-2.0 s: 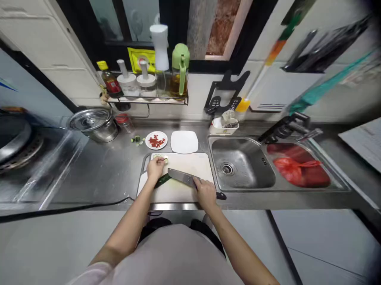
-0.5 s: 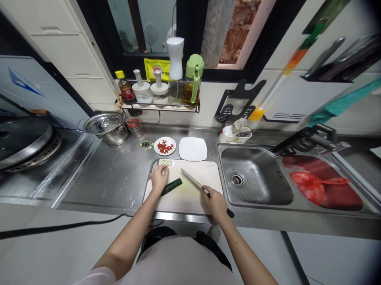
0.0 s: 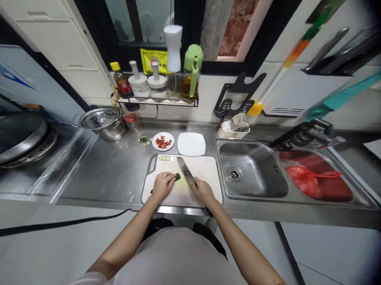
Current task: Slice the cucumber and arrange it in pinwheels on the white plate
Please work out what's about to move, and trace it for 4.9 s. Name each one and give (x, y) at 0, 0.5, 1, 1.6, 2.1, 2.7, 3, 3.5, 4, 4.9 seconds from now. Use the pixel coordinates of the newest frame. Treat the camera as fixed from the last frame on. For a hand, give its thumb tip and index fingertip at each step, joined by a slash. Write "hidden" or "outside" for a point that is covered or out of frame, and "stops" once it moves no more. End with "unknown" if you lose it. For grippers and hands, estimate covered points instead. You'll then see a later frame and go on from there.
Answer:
kitchen knife with black handle: (188, 175) (185, 177) (184, 178) (186, 182) (184, 180) (185, 183) (184, 182) (182, 179) (184, 184) (182, 179)
right hand: (192, 182)/(193, 183) (190, 185)/(190, 186) (190, 186)/(190, 187) (193, 191)/(192, 192) (191, 189)/(190, 189) (192, 192)/(190, 192) (192, 193)/(190, 192) (188, 188)/(187, 188) (191, 193)/(190, 193) (189, 189)/(188, 190)

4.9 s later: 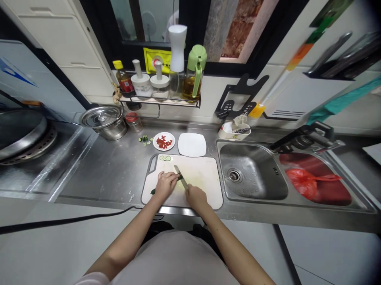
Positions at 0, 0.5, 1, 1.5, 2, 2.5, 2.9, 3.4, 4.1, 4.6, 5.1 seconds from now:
kitchen knife with black handle: (183, 180) (181, 176) (183, 180) (182, 179) (180, 175) (186, 182) (190, 179) (193, 179) stops
thin cucumber slice: hidden hidden hidden hidden hidden hidden (185, 174) (184, 172) (170, 163) (170, 159) (171, 158)
left hand: (177, 178)/(180, 176) (177, 178)/(180, 176) (177, 178)/(180, 176) (177, 178)/(180, 176) (177, 178)/(181, 176) (177, 178)/(180, 177) (174, 172)/(175, 173) (183, 171)/(183, 168) (169, 163)/(169, 162) (169, 158)/(169, 158) (169, 157)/(168, 158)
right hand: (189, 190)/(188, 190) (187, 185)/(185, 185) (189, 189)/(188, 189) (188, 188)/(187, 189) (186, 184)/(185, 184) (192, 192)/(191, 193) (200, 187)/(197, 185) (202, 184)/(198, 177) (208, 189)/(205, 182) stops

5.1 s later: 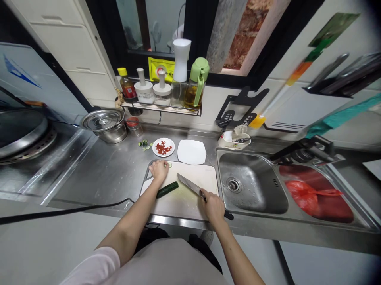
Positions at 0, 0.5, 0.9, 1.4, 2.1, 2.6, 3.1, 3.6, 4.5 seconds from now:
kitchen knife with black handle: (193, 187) (193, 187) (193, 187) (190, 188) (182, 186) (180, 186) (181, 190) stops
left hand: (167, 164)/(167, 165) (171, 177)/(170, 177) (172, 191)/(172, 186) (172, 188)/(175, 182) (169, 186)/(174, 182) stops
right hand: (204, 198)/(201, 191) (203, 197)/(200, 191) (203, 198)/(200, 192) (197, 197)/(195, 197) (189, 196)/(188, 196) (187, 196)/(186, 197) (188, 199)/(186, 198) stops

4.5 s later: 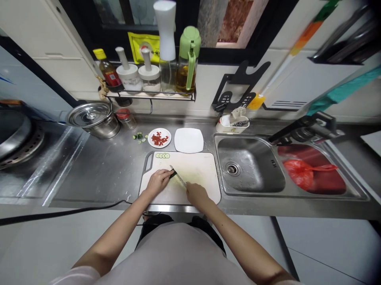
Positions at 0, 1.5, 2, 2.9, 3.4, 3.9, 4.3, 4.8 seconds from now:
dark green cucumber: (166, 179) (165, 184) (165, 184) (163, 184) (164, 187) (166, 190) stops

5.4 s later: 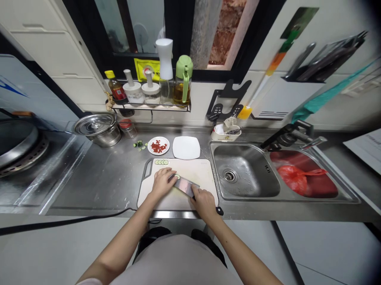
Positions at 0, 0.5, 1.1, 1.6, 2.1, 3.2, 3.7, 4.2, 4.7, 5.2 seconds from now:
kitchen knife with black handle: (187, 188) (191, 186) (193, 182) (193, 181) (193, 180) (181, 181) (178, 181) (179, 183) (179, 182) (175, 177)
thin cucumber slice: (177, 177) (177, 172) (168, 162) stops
left hand: (176, 177)/(176, 173) (176, 172)/(176, 172) (166, 162)/(167, 160) (166, 162)/(167, 162) (163, 164)/(163, 162) (170, 181)/(172, 178) stops
right hand: (192, 198)/(193, 186) (197, 196)/(198, 186) (199, 193)/(201, 186) (199, 191)/(201, 185) (199, 190)/(199, 186) (186, 188)/(187, 190) (184, 190)/(185, 192) (185, 190)/(185, 192) (184, 190)/(184, 192) (181, 186)/(181, 187)

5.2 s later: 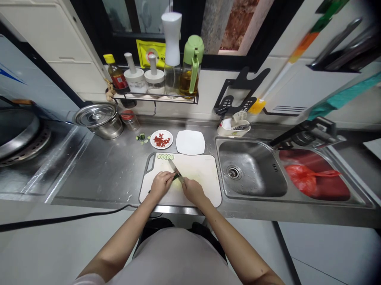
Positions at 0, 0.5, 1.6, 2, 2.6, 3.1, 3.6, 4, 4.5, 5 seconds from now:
kitchen knife with black handle: (178, 173) (181, 180) (178, 177) (176, 173) (180, 179) (175, 170) (181, 180) (178, 173) (184, 177) (189, 180)
left hand: (173, 177)/(176, 175) (173, 177)/(176, 175) (173, 177)/(176, 175) (173, 177)/(176, 175) (173, 176)/(176, 175) (173, 176)/(176, 175) (173, 177)/(176, 175) (174, 177)/(176, 175) (170, 174)/(170, 171) (180, 171)/(180, 168)
right hand: (184, 182)/(184, 183) (189, 189)/(188, 190) (185, 185)/(184, 186) (183, 182)/(181, 183) (187, 188)/(186, 189) (181, 178)/(181, 179) (188, 188)/(188, 190) (185, 183)/(184, 184) (196, 185)/(192, 183) (197, 183)/(194, 176)

